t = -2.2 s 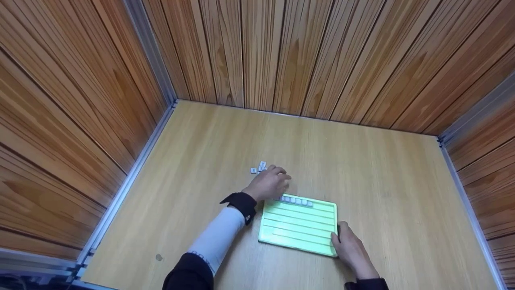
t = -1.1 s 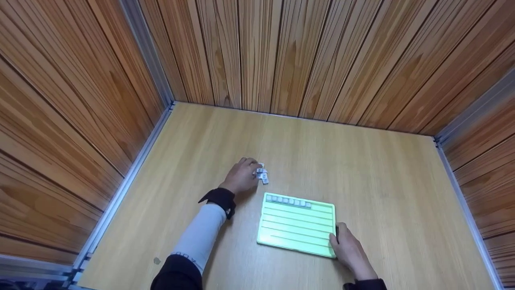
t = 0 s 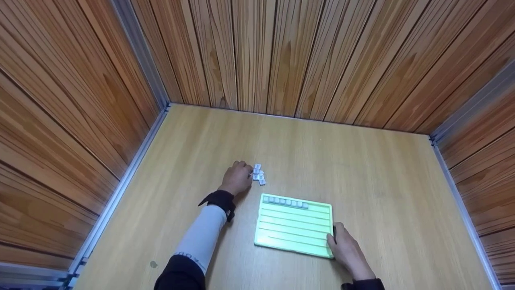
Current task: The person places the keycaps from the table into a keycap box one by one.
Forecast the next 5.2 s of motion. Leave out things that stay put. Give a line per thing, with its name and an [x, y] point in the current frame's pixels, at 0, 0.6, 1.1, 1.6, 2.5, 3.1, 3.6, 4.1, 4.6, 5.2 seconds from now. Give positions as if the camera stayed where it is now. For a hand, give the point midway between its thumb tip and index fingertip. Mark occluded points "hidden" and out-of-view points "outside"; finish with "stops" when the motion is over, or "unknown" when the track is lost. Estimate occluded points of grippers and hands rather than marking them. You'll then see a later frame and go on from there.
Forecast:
small white keycap: hidden hidden [254, 172] [264, 176] [281, 183] [289, 186] [300, 193] [305, 195] [309, 200] [314, 205]
left hand: [255, 175] [253, 175] [260, 176] [271, 178] [287, 187] [295, 188] [305, 195] [311, 198] [317, 200] [318, 207]

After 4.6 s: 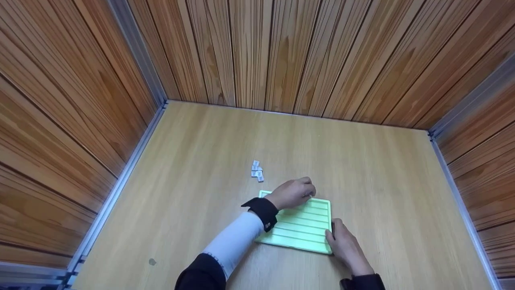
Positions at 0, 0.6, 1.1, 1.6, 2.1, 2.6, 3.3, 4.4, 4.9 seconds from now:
left hand: [316, 197] [317, 204] [315, 205] [315, 205] [317, 207] [313, 199] [289, 179] [262, 162] [262, 163]

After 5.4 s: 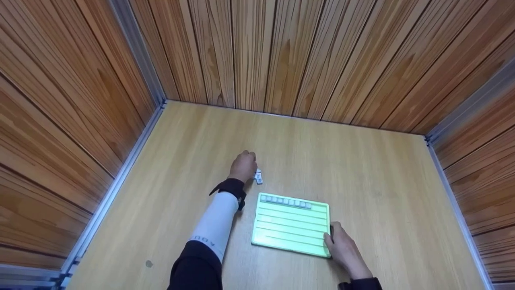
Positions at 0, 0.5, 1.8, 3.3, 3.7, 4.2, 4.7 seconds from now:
small white keycap: hidden [259, 163] [291, 185] [316, 203] [316, 205] [317, 206] hidden
left hand: [258, 164] [264, 167] [298, 187] [321, 205] stops

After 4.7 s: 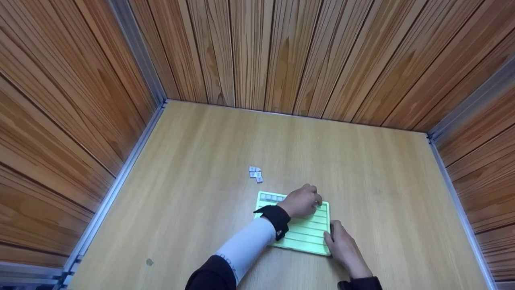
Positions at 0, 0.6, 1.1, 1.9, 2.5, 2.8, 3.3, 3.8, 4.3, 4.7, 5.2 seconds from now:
small white keycap: [258, 169] [258, 169] [258, 169] [258, 169] hidden hidden hidden hidden hidden hidden [270, 171]
left hand: [320, 207] [322, 206] [317, 201] [296, 184] [281, 172] [274, 170] [265, 170] [263, 170] [262, 171] [268, 167] [277, 173]

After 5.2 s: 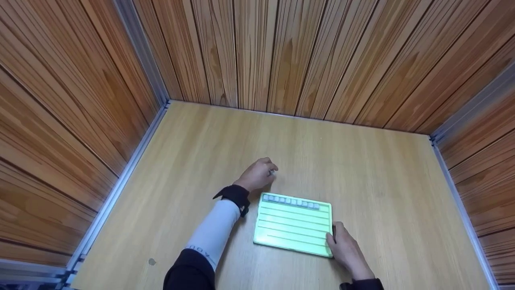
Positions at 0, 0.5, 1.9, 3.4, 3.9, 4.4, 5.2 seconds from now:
small white keycap: [272, 172] [283, 178] [325, 202] hidden [322, 207] stops
left hand: [279, 174] [289, 181] [329, 205] [328, 208] [314, 194] [296, 183] [268, 169]

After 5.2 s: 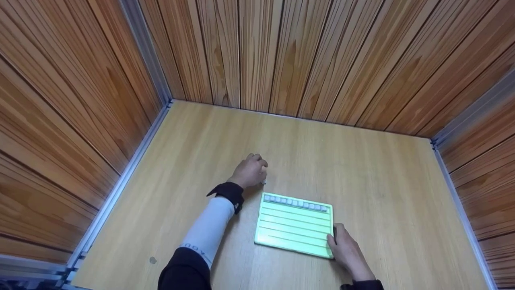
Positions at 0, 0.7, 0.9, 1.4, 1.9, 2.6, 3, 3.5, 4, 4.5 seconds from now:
small white keycap: hidden hidden hidden hidden [260, 171] [264, 185] [266, 195] [265, 201] stops
left hand: [270, 170] [265, 171] [264, 173] [259, 172] [264, 174] [269, 187] [272, 197] [272, 204] stops

